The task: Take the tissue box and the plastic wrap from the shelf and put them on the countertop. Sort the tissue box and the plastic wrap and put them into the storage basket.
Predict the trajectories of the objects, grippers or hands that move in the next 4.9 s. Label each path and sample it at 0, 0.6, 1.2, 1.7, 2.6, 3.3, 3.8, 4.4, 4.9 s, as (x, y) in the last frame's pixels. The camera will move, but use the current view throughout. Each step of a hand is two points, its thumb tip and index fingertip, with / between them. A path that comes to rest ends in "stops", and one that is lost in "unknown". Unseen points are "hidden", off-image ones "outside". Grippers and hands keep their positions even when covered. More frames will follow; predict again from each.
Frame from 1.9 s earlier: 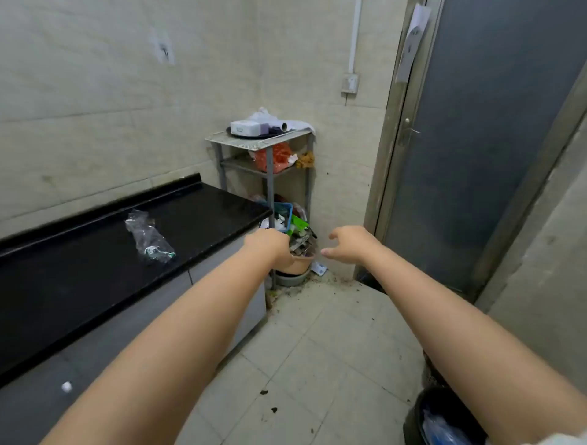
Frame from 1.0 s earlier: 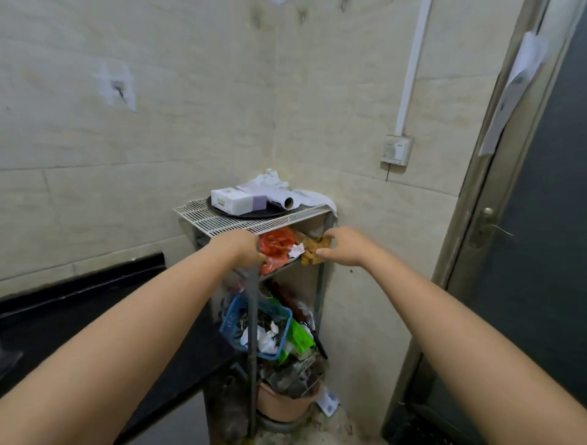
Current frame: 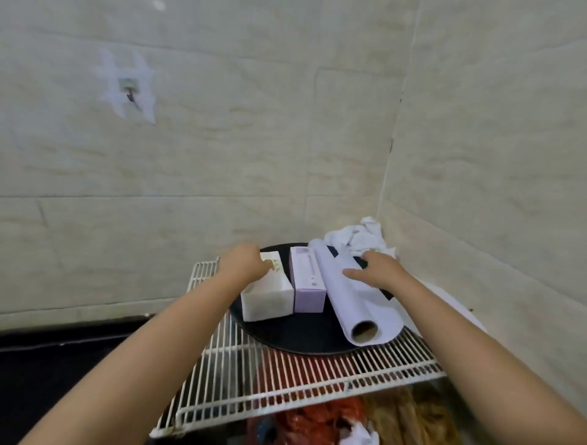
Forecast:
full white tissue pack: (267, 290) (265, 290) (257, 278) (128, 281) outside outside outside outside outside
thick plastic wrap roll: (341, 289) (336, 288) (343, 277) (231, 261) outside (36, 420) (50, 415) (37, 435) (37, 435)
white printed paper sleeve: (374, 307) (345, 310) (344, 288) (231, 271) outside (40, 426) (54, 422) (58, 439) (58, 439)
left hand: (269, 262)/(253, 265) (285, 271)/(263, 254) (268, 266)/(243, 235) (151, 268)/(106, 238) outside outside outside outside/(132, 434) (219, 410)/(203, 401)
right hand: (341, 272)/(359, 267) (327, 304)/(334, 294) (336, 289)/(346, 282) (219, 279)/(236, 270) outside outside/(49, 434) outside/(70, 431) outside (326, 418)/(342, 416)

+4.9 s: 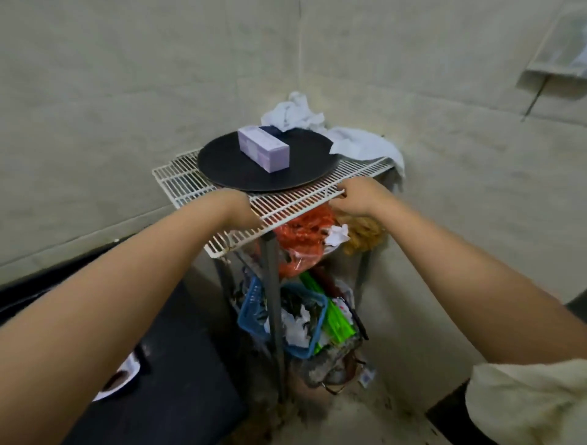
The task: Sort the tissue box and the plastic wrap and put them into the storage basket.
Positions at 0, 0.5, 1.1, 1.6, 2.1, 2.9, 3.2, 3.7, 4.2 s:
lilac cardboard box: (263, 148) (263, 148) (227, 139) (76, 312) outside outside outside outside outside
left hand: (259, 222)/(241, 228) (248, 153)/(232, 145) (196, 186)/(165, 178) (26, 425)/outside outside outside outside outside outside
right hand: (327, 200)/(333, 202) (282, 141)/(289, 146) (224, 144)/(224, 123) (70, 324)/(61, 286) outside outside outside (53, 410)/(73, 397) (72, 373)/(87, 366)

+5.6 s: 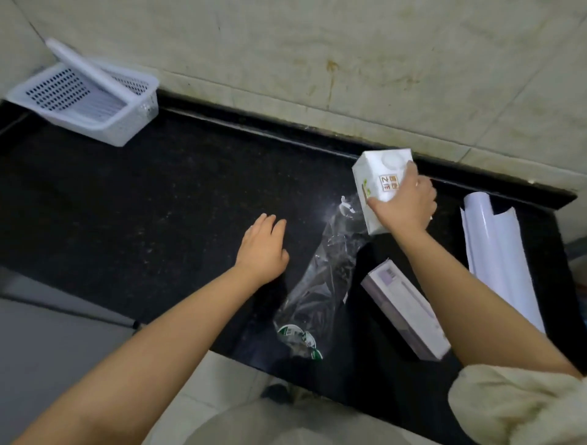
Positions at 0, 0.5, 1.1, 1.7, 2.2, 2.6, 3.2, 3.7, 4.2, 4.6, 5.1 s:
full white tissue pack: (383, 188) (107, 274) outside outside outside outside outside outside outside outside outside
left hand: (283, 246)/(279, 214) (86, 383)/(67, 360) outside outside outside outside outside outside outside outside outside
right hand: (368, 195)/(409, 165) (99, 302)/(103, 239) outside outside outside outside outside outside outside outside outside

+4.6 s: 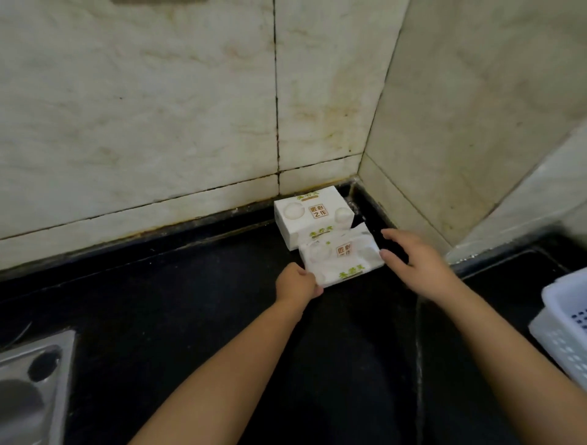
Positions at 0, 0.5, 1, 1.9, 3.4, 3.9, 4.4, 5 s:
left hand: (309, 281)/(308, 280) (315, 307)/(305, 289) unknown
right hand: (379, 252)/(379, 228) (402, 321)/(404, 271) unknown

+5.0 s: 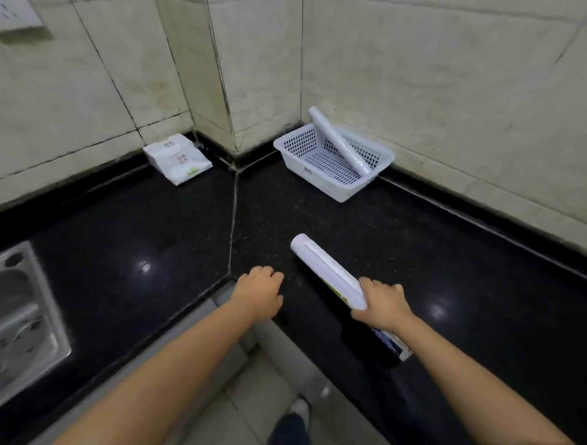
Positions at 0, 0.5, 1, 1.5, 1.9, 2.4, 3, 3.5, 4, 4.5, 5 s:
thick plastic wrap roll: (347, 292) (333, 253) (334, 248) (321, 227) (366, 148) (373, 156) (346, 115) (335, 135) (320, 133) stops
white printed paper sleeve: (347, 294) (335, 263) (342, 279) (355, 290) stops
thin plastic wrap roll: (339, 141) (339, 141) (339, 141) (339, 141) (339, 141) (339, 143) (322, 140) (323, 144) (328, 142) (308, 140) (308, 140)
white perforated plastic basket: (333, 162) (333, 162) (333, 162) (333, 162) (333, 162) (333, 162) (333, 162) (333, 162) (332, 178) (311, 168) (323, 166)
left hand: (282, 293)/(280, 273) (294, 242)/(296, 232) (292, 226)/(305, 221) (293, 202)/(301, 196) (306, 139)/(309, 135) (330, 143)/(339, 129) (298, 150)/(310, 141) (300, 157)/(311, 144) (314, 143)/(326, 130) (298, 140)/(300, 139) (310, 148)/(312, 148)
right hand: (351, 309)/(359, 288) (340, 276)/(348, 248) (338, 290)/(347, 270) (334, 255)/(346, 234) (363, 167)/(377, 161) (367, 170)/(378, 165) (347, 136)/(357, 127) (340, 152)/(346, 142) (366, 172)/(381, 169) (348, 166)/(359, 162) (352, 164)/(368, 161)

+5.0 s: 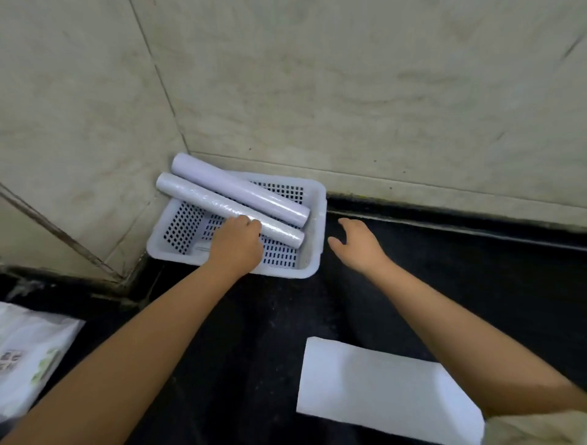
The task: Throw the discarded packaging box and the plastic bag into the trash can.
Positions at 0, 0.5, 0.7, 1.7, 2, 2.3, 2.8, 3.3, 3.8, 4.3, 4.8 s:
left hand: (254, 234)/(252, 228) (578, 298)/(564, 269) outside outside outside outside outside outside outside outside outside
right hand: (329, 236)/(339, 218) outside outside outside outside outside outside outside outside outside outside

